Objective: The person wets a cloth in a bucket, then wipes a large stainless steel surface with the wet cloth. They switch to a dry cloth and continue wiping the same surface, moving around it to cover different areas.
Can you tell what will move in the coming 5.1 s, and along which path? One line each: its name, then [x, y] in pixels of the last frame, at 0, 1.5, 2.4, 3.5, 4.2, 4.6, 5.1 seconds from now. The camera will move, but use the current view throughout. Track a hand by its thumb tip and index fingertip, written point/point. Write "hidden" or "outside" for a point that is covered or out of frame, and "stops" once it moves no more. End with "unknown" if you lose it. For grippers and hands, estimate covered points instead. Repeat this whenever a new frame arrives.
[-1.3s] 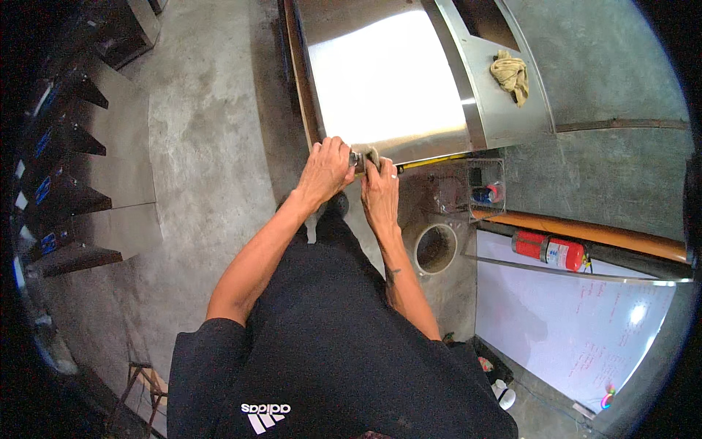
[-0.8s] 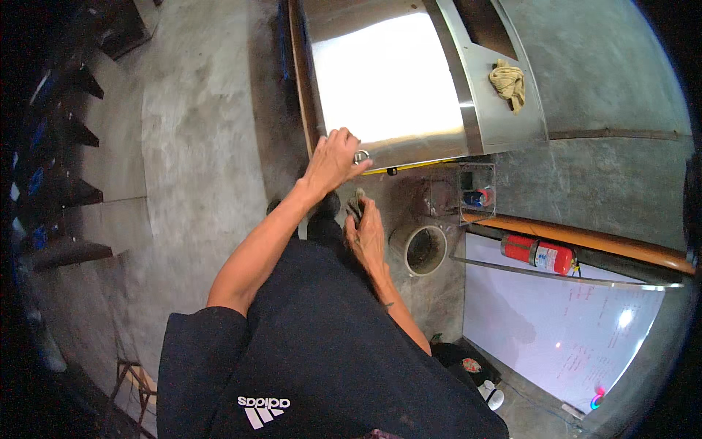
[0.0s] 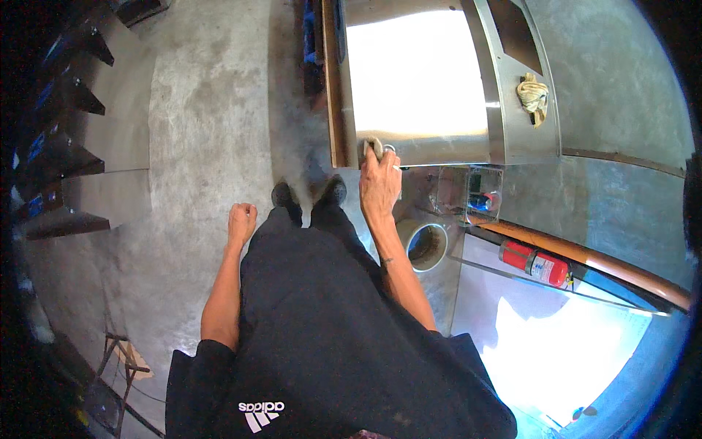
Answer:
gray-brown wiping cloth: [374, 149] [371, 166] [357, 186] outside outside outside outside
left hand: [253, 206]/[251, 208] [239, 212]/[233, 222] [219, 230]/[216, 241] [200, 31]/[201, 35] outside outside outside
right hand: [369, 165]/[373, 146] [365, 183]/[370, 163] [351, 201]/[356, 188] outside outside outside outside

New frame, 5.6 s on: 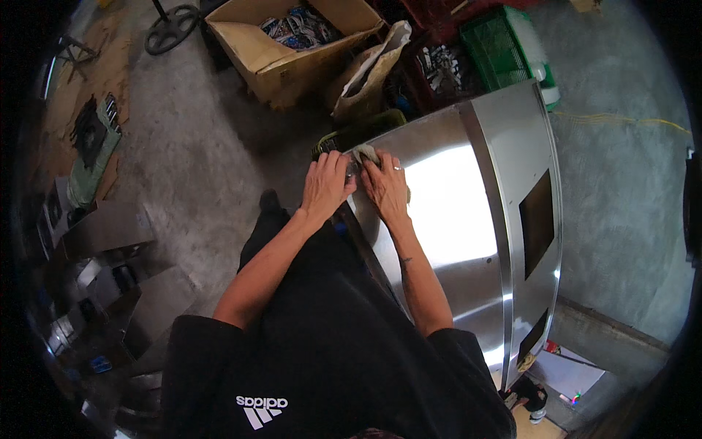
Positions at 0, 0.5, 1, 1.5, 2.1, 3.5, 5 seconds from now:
gray-brown wiping cloth: [367, 156] [366, 161] [374, 209] [355, 185] [347, 166] [405, 201] [473, 116]
left hand: [350, 179]/[347, 158] [348, 177]/[343, 157] [356, 176]/[355, 156] [287, 165]/[281, 160] [267, 194]/[263, 190] [411, 186]/[405, 170] [428, 111]/[430, 105]
right hand: [365, 174]/[366, 161] [368, 180]/[367, 166] [368, 223]/[373, 209] [350, 208]/[351, 186] [351, 191]/[344, 172] [402, 224]/[401, 213] [463, 121]/[473, 115]

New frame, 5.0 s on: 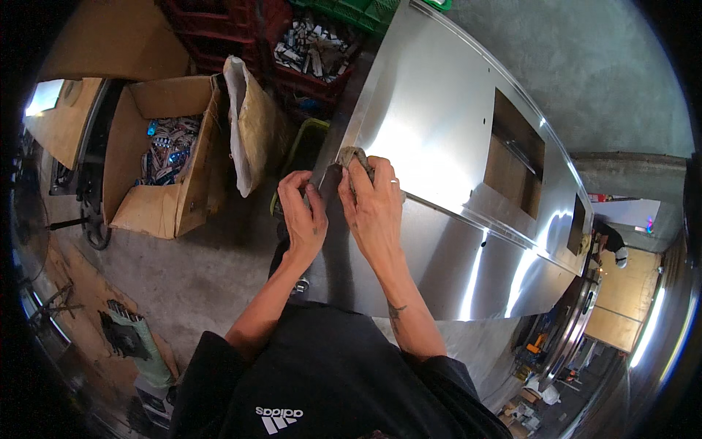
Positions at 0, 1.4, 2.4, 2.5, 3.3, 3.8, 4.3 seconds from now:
gray-brown wiping cloth: [354, 160] [370, 156] [376, 169] [375, 169] [375, 160] [372, 159] [391, 109]
left hand: [309, 185]/[306, 173] [304, 193]/[302, 180] [305, 200]/[306, 187] [305, 200]/[306, 187] [305, 196]/[306, 181] stops
right hand: [347, 180]/[353, 162] [372, 165]/[369, 148] [371, 172]/[363, 163] [371, 171]/[362, 163] [362, 164]/[364, 149] [363, 162]/[364, 148] [378, 110]/[380, 101]

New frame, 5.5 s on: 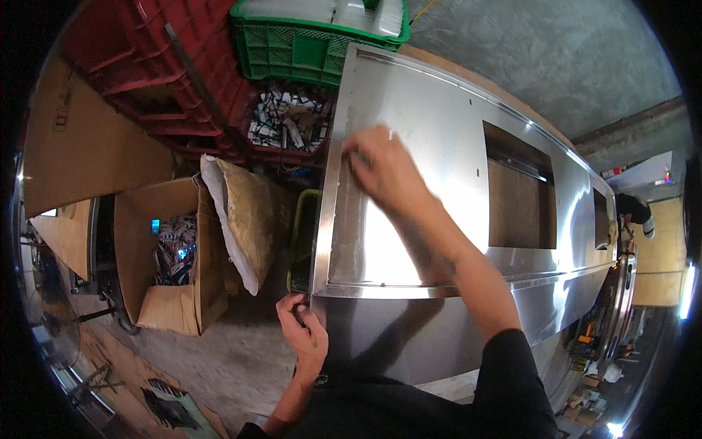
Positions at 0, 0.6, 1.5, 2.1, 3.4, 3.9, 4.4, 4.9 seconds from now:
gray-brown wiping cloth: [362, 157] [397, 178] [398, 175] [392, 83] [377, 67] [374, 87] [385, 102] [372, 51]
right hand: [359, 158]/[355, 147] [352, 203]/[348, 190] [349, 192]/[348, 186] [359, 77]/[360, 70] [364, 60]/[368, 51] [362, 86]/[361, 73] [371, 76]/[369, 70] [359, 46]/[360, 34]

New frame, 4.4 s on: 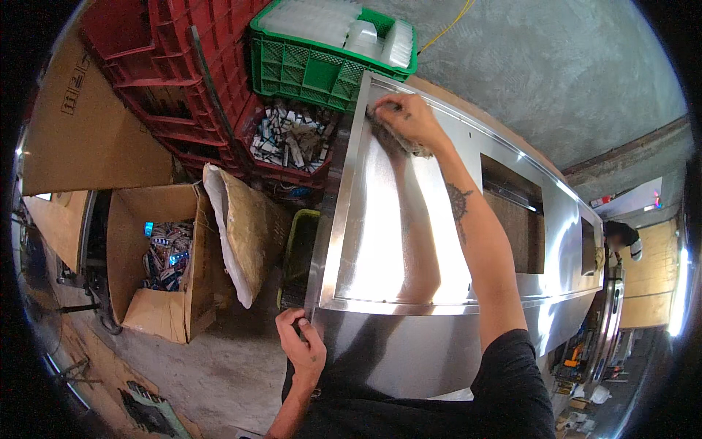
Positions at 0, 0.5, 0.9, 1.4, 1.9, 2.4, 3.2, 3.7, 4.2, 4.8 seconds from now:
gray-brown wiping cloth: [395, 132] [386, 80] [381, 73] [379, 81] [370, 77] [422, 62] [498, 303] [447, 135] [427, 79] [374, 71]
left hand: [304, 321]/[302, 313] [305, 322]/[302, 314] [304, 327]/[303, 319] [303, 326]/[303, 318] [300, 323]/[300, 316] [303, 321]/[300, 314] [287, 294]/[281, 286] [299, 306]/[293, 298] [309, 317]/[307, 309] [307, 321]/[306, 312]
right hand: [384, 105]/[383, 99] [375, 75]/[377, 63] [361, 64]/[368, 61] [366, 68]/[366, 64] [357, 65]/[358, 58] [430, 52]/[429, 45] [513, 302]/[510, 270] [475, 112]/[469, 116] [420, 56]/[438, 48] [382, 76]/[393, 60]

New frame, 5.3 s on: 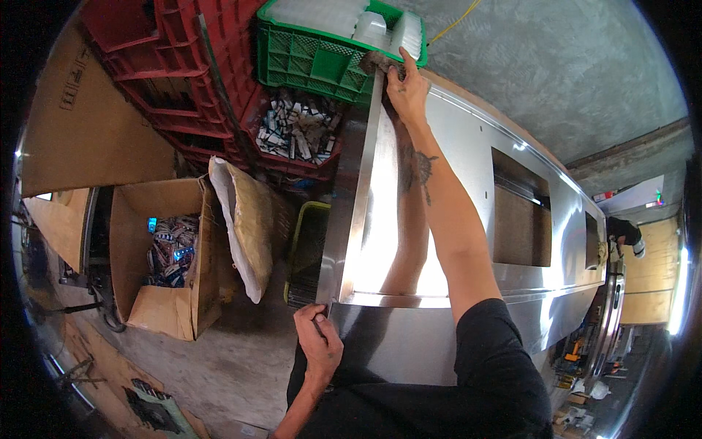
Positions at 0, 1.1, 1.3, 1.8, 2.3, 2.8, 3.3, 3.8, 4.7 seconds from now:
gray-brown wiping cloth: [382, 64] [538, 342] [516, 397] [493, 428] [529, 411] [563, 388] [588, 355] [604, 289] [598, 278]
left hand: [320, 317]/[319, 309] [278, 282]/[270, 273] [236, 268]/[227, 259] [501, 392]/[502, 384] [531, 409]/[528, 406] [576, 382]/[573, 383] [584, 356]/[584, 353] [603, 267]/[604, 263] [597, 264]/[599, 260]
right hand: [391, 67]/[402, 49] [556, 342]/[564, 309] [530, 396]/[537, 377] [500, 427]/[506, 417] [532, 413]/[538, 403] [557, 395]/[555, 387] [593, 352]/[593, 348] [601, 295]/[601, 292] [596, 286]/[596, 284]

